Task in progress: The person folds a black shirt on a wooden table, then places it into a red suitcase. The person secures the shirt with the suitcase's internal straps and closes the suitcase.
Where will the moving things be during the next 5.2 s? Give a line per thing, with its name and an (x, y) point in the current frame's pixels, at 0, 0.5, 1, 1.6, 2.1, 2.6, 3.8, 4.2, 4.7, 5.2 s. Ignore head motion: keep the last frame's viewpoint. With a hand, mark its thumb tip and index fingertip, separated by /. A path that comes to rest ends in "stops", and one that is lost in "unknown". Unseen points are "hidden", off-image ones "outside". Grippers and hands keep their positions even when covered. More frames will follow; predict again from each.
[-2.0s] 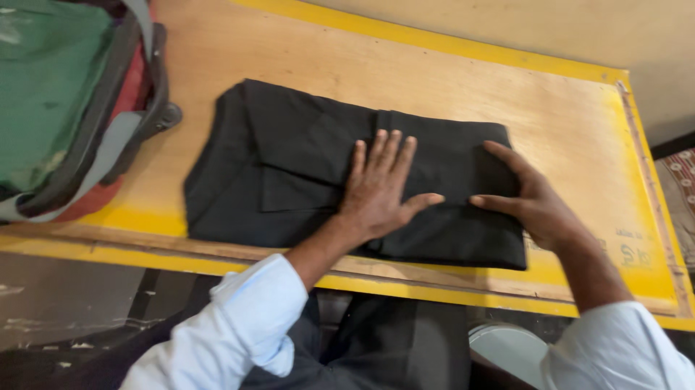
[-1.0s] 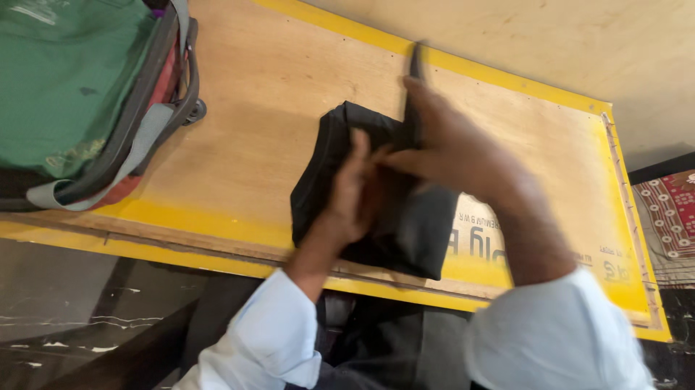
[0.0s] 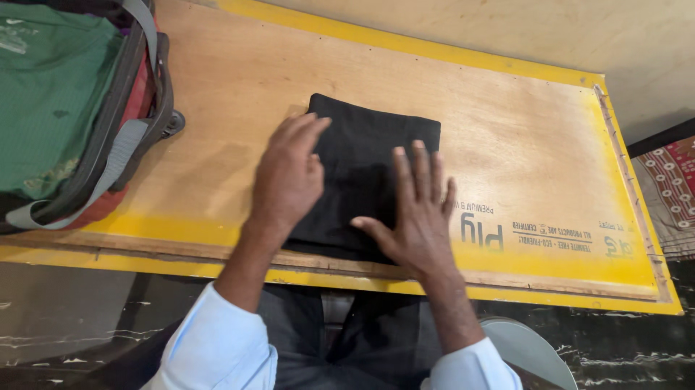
black buttoned shirt: (362, 177) (368, 172) (368, 172) (368, 172) (368, 172) (368, 172) (374, 171) (373, 172) (391, 120) (323, 178)
left hand: (313, 156)/(323, 116) (349, 168)/(319, 124) (362, 166)/(331, 119) (362, 162)/(330, 117) (368, 139)/(341, 98) (370, 139)/(342, 98) (373, 169)/(341, 120) (369, 168)/(336, 122) (359, 122)/(382, 120) (310, 149)/(344, 142)
right hand: (354, 222)/(403, 152) (354, 222)/(385, 166) (365, 174)/(407, 131) (382, 149)/(420, 120) (382, 146)/(427, 112) (340, 192)/(385, 146) (426, 162)/(439, 168) (420, 154)/(425, 162) (361, 113)/(366, 81) (372, 228)/(401, 189)

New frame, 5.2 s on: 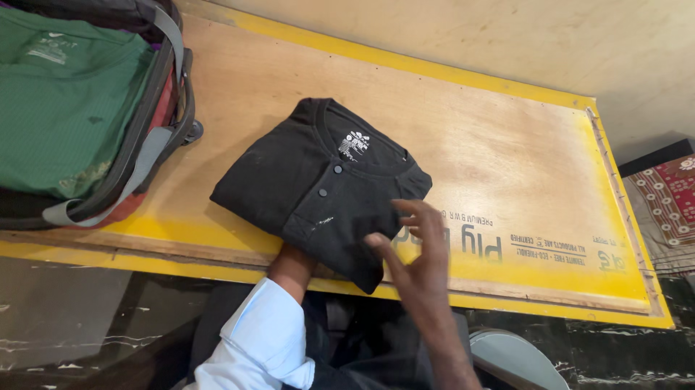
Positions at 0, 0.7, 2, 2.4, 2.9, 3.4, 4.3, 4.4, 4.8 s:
black buttoned shirt: (324, 193) (340, 197) (328, 170) (51, 62) outside outside outside outside outside
left hand: (312, 166)/(344, 160) (300, 157)/(347, 146) (270, 138)/(288, 79) outside outside outside (16, 105)/outside (46, 122)/outside (61, 152)/(10, 50)
right hand: (369, 241)/(397, 204) (414, 207)/(449, 183) (379, 198)/(399, 137) (183, 113)/(204, 4) (65, 126)/(91, 29) (79, 162)/(70, 19) (84, 159)/(80, 36) (87, 163)/(77, 37) (95, 171)/(74, 43)

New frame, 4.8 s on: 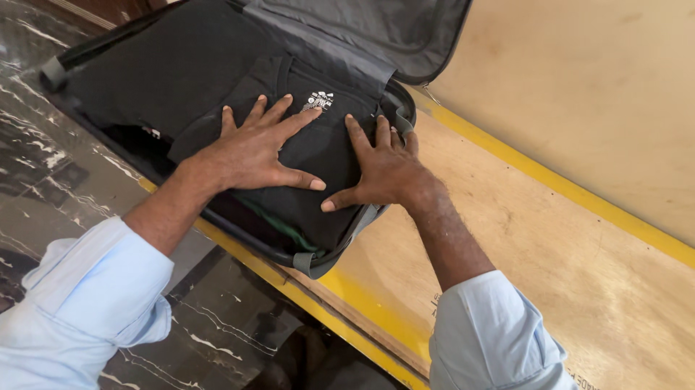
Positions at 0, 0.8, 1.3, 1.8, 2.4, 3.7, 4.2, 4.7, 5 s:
grey strap with ring buckle: (369, 217) (369, 217) (372, 212) (371, 217) (364, 230) (345, 203) (365, 138) (348, 19) (279, 17)
left hand: (316, 193)/(317, 113) (315, 189)/(312, 113) (315, 182)/(312, 113) (316, 180)/(312, 114) (317, 178)/(314, 116) (316, 175)/(312, 112) (316, 176)/(311, 111) (316, 175)/(310, 108) (326, 171)/(318, 105)
right hand: (328, 214)/(354, 117) (409, 189)/(423, 166) (385, 200)/(379, 201) (379, 213)/(383, 201) (368, 232)/(367, 217) (344, 209)/(357, 184) (379, 133)/(393, 132) outside outside

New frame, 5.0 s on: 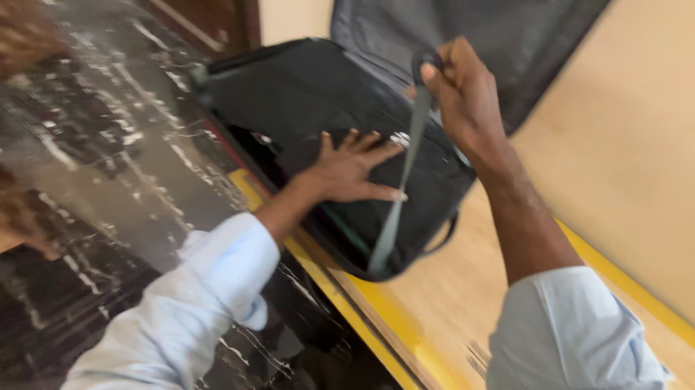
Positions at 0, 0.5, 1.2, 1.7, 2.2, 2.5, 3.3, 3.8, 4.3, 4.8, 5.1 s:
grey strap with ring buckle: (425, 81) (389, 104) (377, 130) (379, 129) (383, 127) stops
grey strap with black clip: (200, 76) (200, 76) (209, 72) (214, 54) (305, 83) (307, 72) (350, 33) (339, 66) (337, 56) (338, 39) (341, 49)
left hand: (400, 202)/(399, 145) (376, 144)/(376, 134) (235, 51)/(237, 75) (228, 43)/(230, 28) (292, 114)/(324, 99) (296, 63)/(292, 45) (348, 41)/(348, 30) (345, 62)/(354, 51) (337, 65)/(341, 59) (339, 52)/(331, 33) (339, 59)/(341, 35)
right hand: (425, 64)/(434, 68) (387, 87)/(384, 88) (374, 114)/(372, 116) (375, 114)/(373, 117) (381, 112)/(378, 115) (382, 114)/(380, 118) (382, 113)/(379, 118) (381, 114)/(377, 112) (385, 115)/(376, 109) stops

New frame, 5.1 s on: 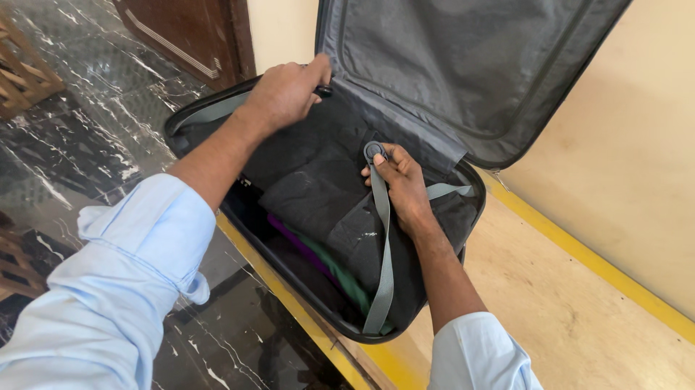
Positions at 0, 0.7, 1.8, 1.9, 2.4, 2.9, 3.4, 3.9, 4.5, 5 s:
grey strap with ring buckle: (376, 167) (369, 159) (347, 146) (348, 146) (352, 146) (353, 147) (358, 146) (359, 148) (346, 161) (346, 161)
grey strap with black clip: (319, 91) (315, 113) (320, 114) (321, 114) (326, 111) (328, 113) (334, 117) (335, 128) (322, 143) (322, 141)
left hand: (321, 97)/(321, 73) (312, 115)/(319, 105) (317, 115)/(318, 106) (317, 118)/(318, 107) (319, 114)/(317, 107) (320, 113)/(318, 110) (328, 118)/(327, 113) (329, 126)/(330, 124) (335, 151)/(327, 142) (344, 140)/(325, 137)
right hand: (376, 154)/(369, 150) (374, 152)/(370, 159) (355, 135)/(355, 148) (355, 134)/(356, 147) (359, 133)/(360, 147) (359, 134)/(360, 146) (359, 132)/(363, 134) (359, 130)/(367, 129) (446, 109)/(462, 98) (600, 26)/outside

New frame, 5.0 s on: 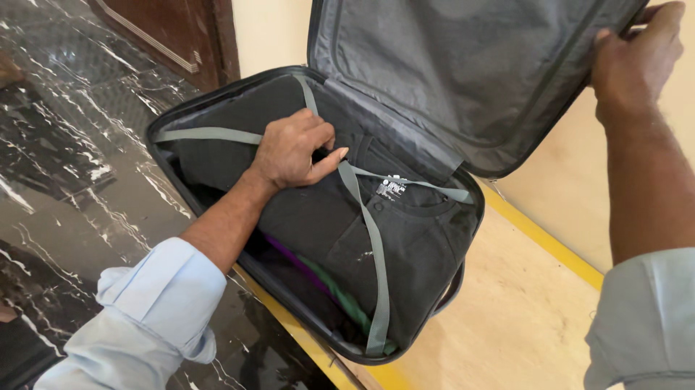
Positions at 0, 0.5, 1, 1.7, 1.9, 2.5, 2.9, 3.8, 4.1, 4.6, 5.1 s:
red hard-shell suitcase: (353, 168) (363, 155) (353, 179) (331, 202) (330, 198) (333, 208) (319, 184) (322, 191) (335, 196) (337, 190) (350, 184)
left hand: (343, 152)/(322, 148) (336, 102)/(331, 97) (267, 13)/(312, 31) (226, 217)/(246, 227) (232, 227)/(244, 236) (185, 179)/(169, 171) (127, 78)/(141, 82) (123, 66)/(137, 80) (145, 73)/(166, 67) (149, 78)/(166, 73) (329, 128)/(317, 53)
right hand: (602, 40)/(639, 13) (561, 90)/(599, 68) (502, 194)/(531, 161) (443, 327)/(446, 306) (442, 335)/(446, 315) (442, 334)/(456, 315) (441, 321)/(451, 286) (405, 341)/(427, 319) (403, 346)/(426, 329) (398, 356)/(424, 330) (488, 269)/(494, 265)

